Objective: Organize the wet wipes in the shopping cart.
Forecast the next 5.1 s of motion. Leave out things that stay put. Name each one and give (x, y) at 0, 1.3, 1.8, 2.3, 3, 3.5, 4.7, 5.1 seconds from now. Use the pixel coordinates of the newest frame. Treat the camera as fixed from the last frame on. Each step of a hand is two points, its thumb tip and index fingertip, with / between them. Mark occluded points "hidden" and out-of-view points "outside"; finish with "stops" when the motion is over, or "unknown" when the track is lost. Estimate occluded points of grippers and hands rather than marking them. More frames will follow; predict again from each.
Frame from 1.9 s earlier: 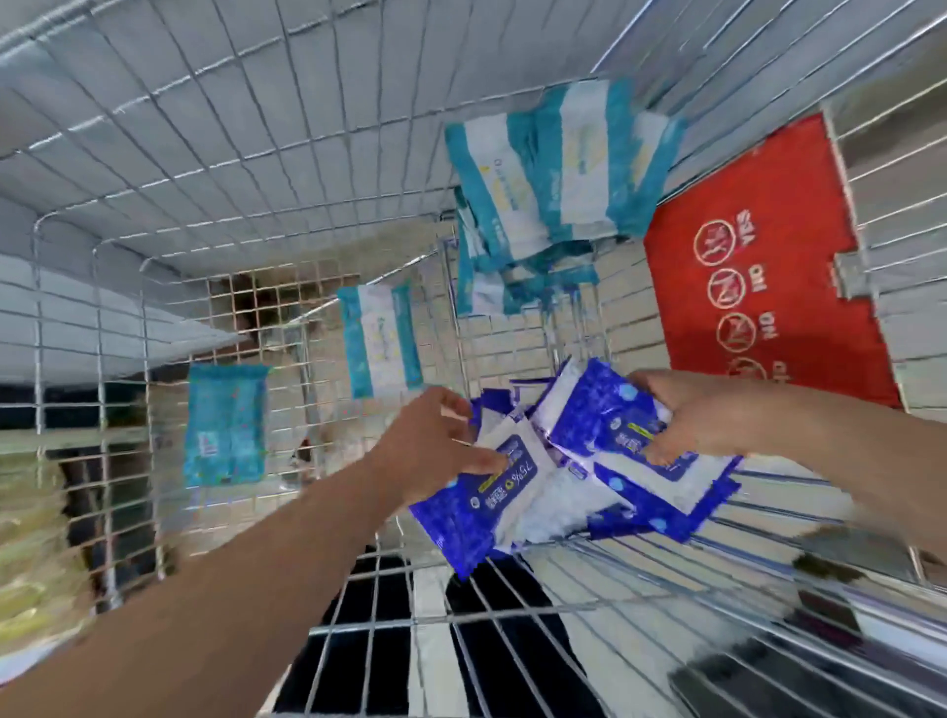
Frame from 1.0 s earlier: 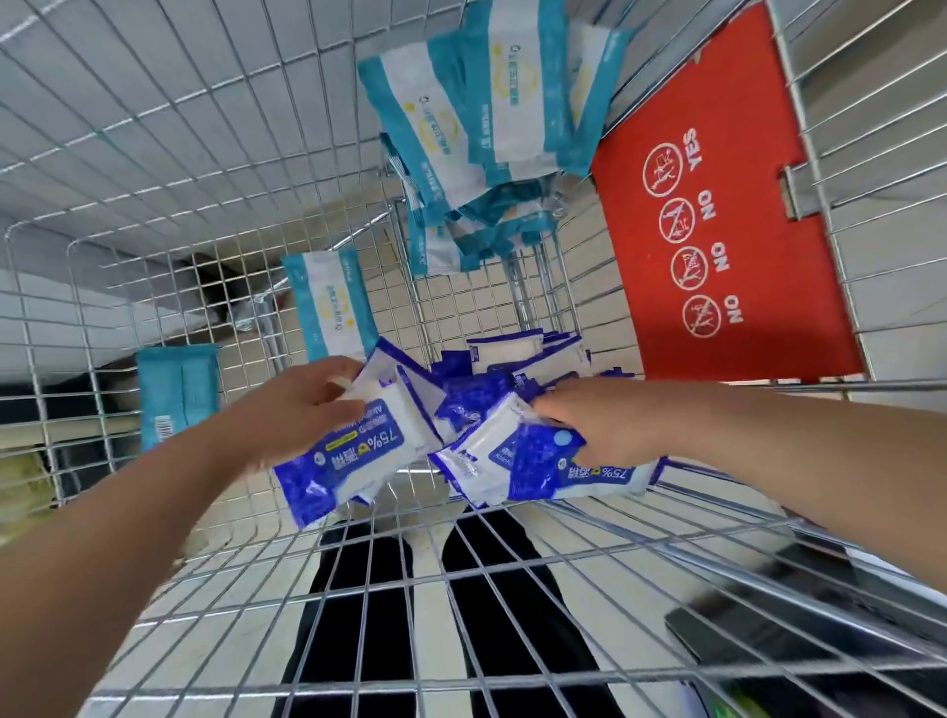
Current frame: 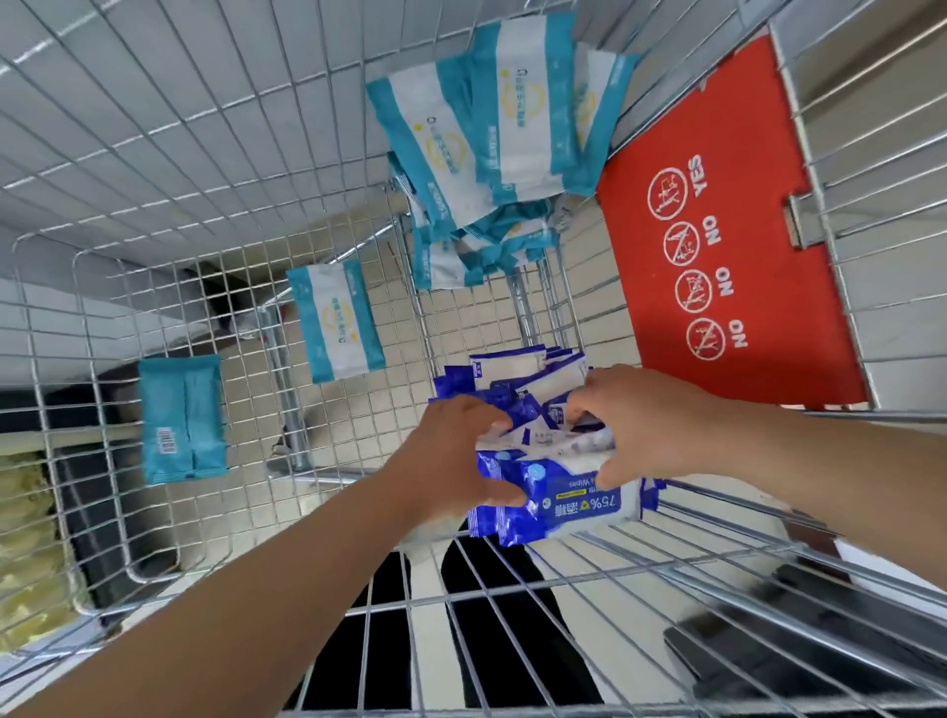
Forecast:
teal wet wipes pack with barcode: (184, 419) (230, 329) (463, 116) (465, 142) (531, 83) (555, 84) stops
teal and white wet wipes pack: (336, 320) (327, 298) (535, 44) (525, 57) (459, 78) stops
blue alcohol wipes packs: (562, 496) (561, 488) (561, 488) (561, 488) (561, 488) (562, 495) (547, 505) (453, 502)
left hand: (525, 494)/(513, 420) (230, 286)/(238, 284) (460, 100)/(447, 94) (427, 134)/(398, 136) (480, 70)/(470, 106) (496, 426)/(489, 404) (523, 487)/(524, 467) (423, 489)/(460, 457)
right hand: (590, 480)/(566, 422) (342, 315)/(330, 286) (574, 38)/outside (589, 98)/(594, 27) (568, 105)/(571, 28) (571, 426)/(558, 396) (596, 421)/(562, 426) (556, 412)/(573, 444)

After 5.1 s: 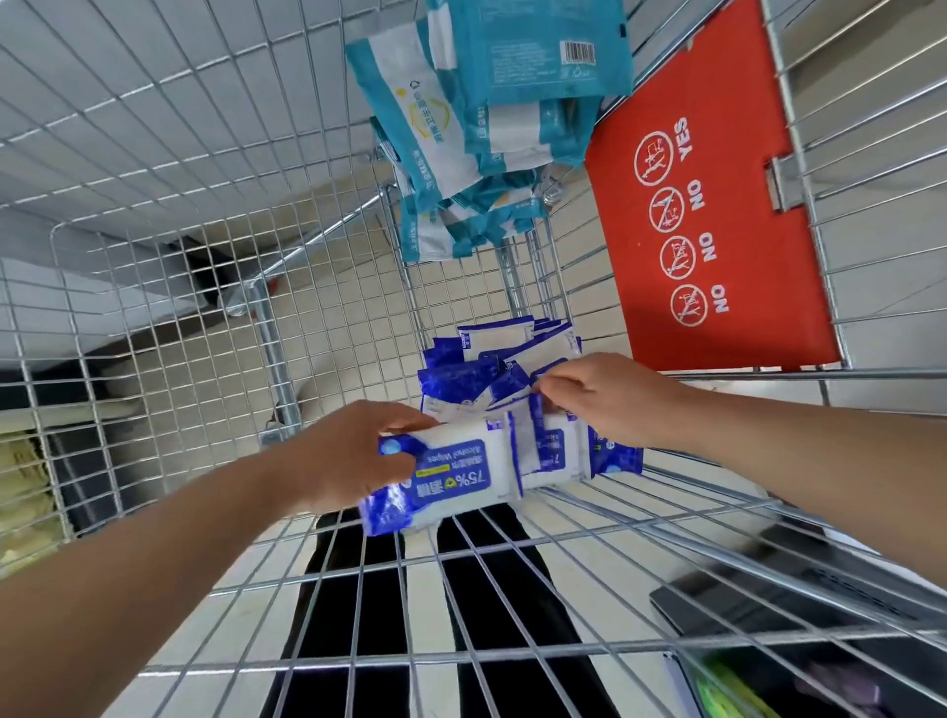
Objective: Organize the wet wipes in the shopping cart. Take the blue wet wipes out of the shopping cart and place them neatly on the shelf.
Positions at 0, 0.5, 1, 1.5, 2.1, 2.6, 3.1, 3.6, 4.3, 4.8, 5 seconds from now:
blue alcohol wipes packs: (444, 471) (365, 423) (323, 401) (60, 345) hidden hidden hidden hidden hidden hidden hidden
blue alcohol wipes packs: (559, 452) (472, 449) (450, 429) (191, 230) hidden hidden hidden hidden hidden hidden hidden
left hand: (412, 456)/(448, 426) (316, 439)/(344, 419) (277, 416)/(289, 401) outside unknown
right hand: (542, 381)/(559, 412) (506, 432)/(498, 419) (475, 421)/(493, 419) (287, 201)/(366, 230) unknown

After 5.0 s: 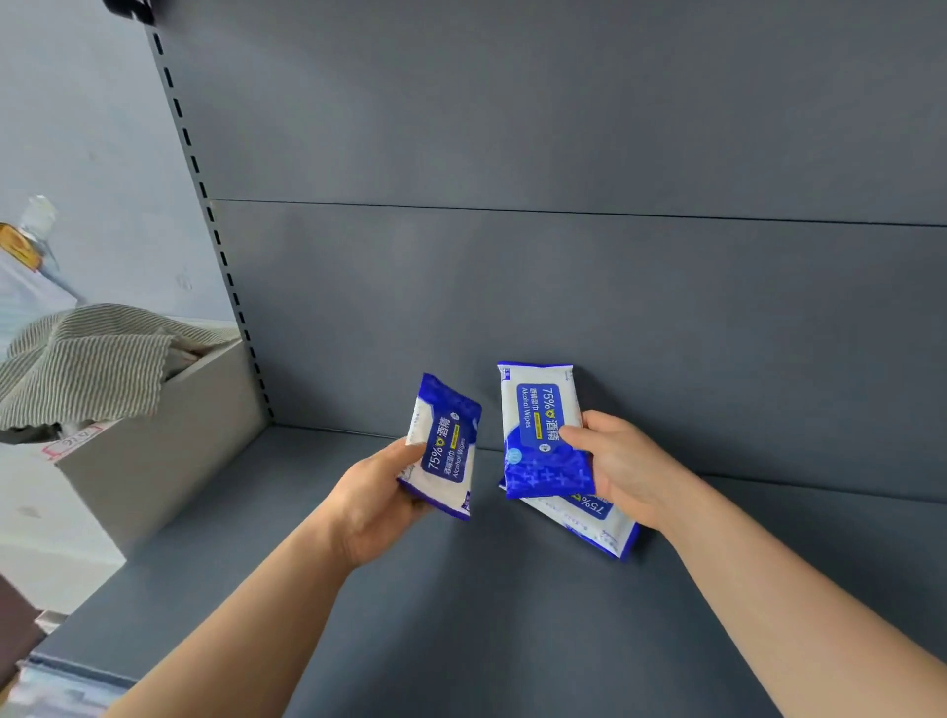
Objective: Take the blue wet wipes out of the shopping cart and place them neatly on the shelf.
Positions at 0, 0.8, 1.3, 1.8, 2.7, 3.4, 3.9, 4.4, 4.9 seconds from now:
blue alcohol wipes packs: (444, 444) (465, 482) (422, 431) (442, 459) (438, 455) (416, 421) (421, 416) (407, 408) (427, 407)
blue alcohol wipes packs: (587, 518) (587, 518) (554, 482) (529, 444) (544, 446) (492, 437) (503, 401) (455, 428) (430, 442)
left hand: (427, 450)/(450, 440) (446, 461)/(435, 446) (397, 412)/(392, 410) (410, 449)/(399, 428) (425, 499)/(404, 454) (405, 422)/(411, 412) (401, 446)/(379, 428) (420, 444)/(396, 430) (403, 436)/(382, 393)
right hand: (555, 431)/(545, 432) (490, 445)/(488, 426) (548, 492)/(568, 483) (540, 450)/(541, 439) (551, 452)/(556, 446) (514, 446)/(516, 424) (512, 416)/(509, 397) (450, 457)/(462, 439) (467, 461)/(483, 443)

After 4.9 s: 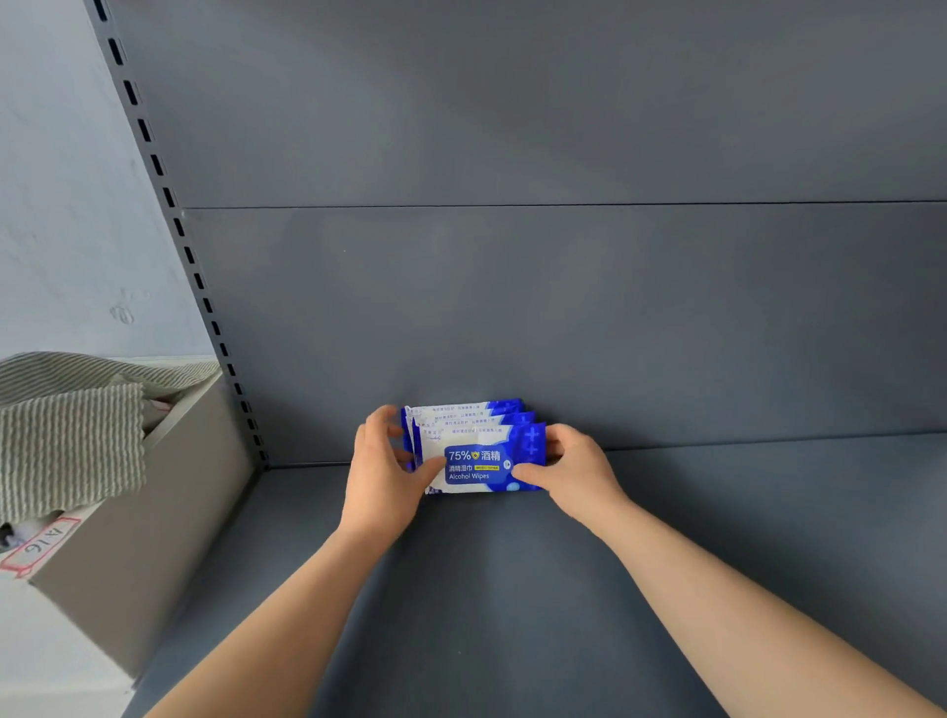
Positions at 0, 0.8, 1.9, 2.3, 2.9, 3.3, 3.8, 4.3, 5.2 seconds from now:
left hand: (443, 457)/(410, 414) (429, 465)/(410, 438) outside outside outside outside outside outside outside
right hand: (516, 471)/(525, 450) (518, 468)/(525, 446) outside outside outside outside outside outside outside

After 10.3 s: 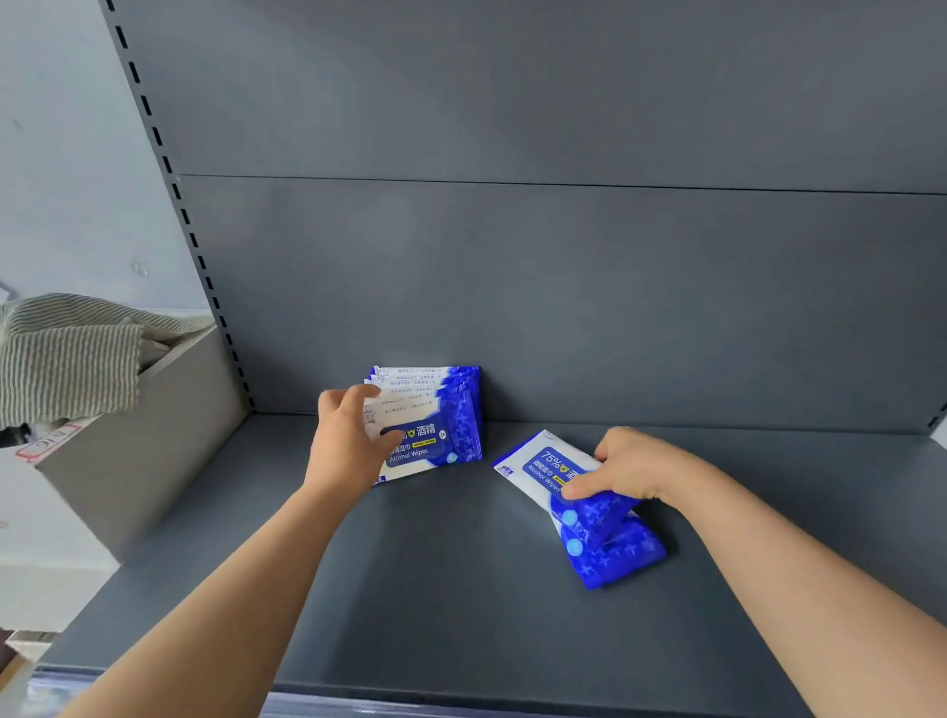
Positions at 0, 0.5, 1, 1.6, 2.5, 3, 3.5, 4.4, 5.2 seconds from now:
blue alcohol wipes packs: (416, 438) (391, 409) (391, 409) (391, 409) (412, 409) (416, 404) (418, 415) hidden hidden
blue alcohol wipes packs: (579, 503) (480, 447) (450, 448) (406, 461) (398, 453) (393, 439) (390, 458) hidden hidden
left hand: (398, 430)/(378, 392) (414, 414)/(412, 433) (371, 448)/(353, 451) (400, 446)/(378, 446) (408, 451)/(392, 405) (407, 448)/(390, 402) (392, 443)/(359, 394) outside outside
right hand: (559, 496)/(594, 478) (482, 461)/(486, 422) (538, 462)/(524, 436) (442, 451)/(447, 425) (444, 445)/(469, 401) (442, 435)/(458, 395) (458, 449)/(493, 410) outside outside

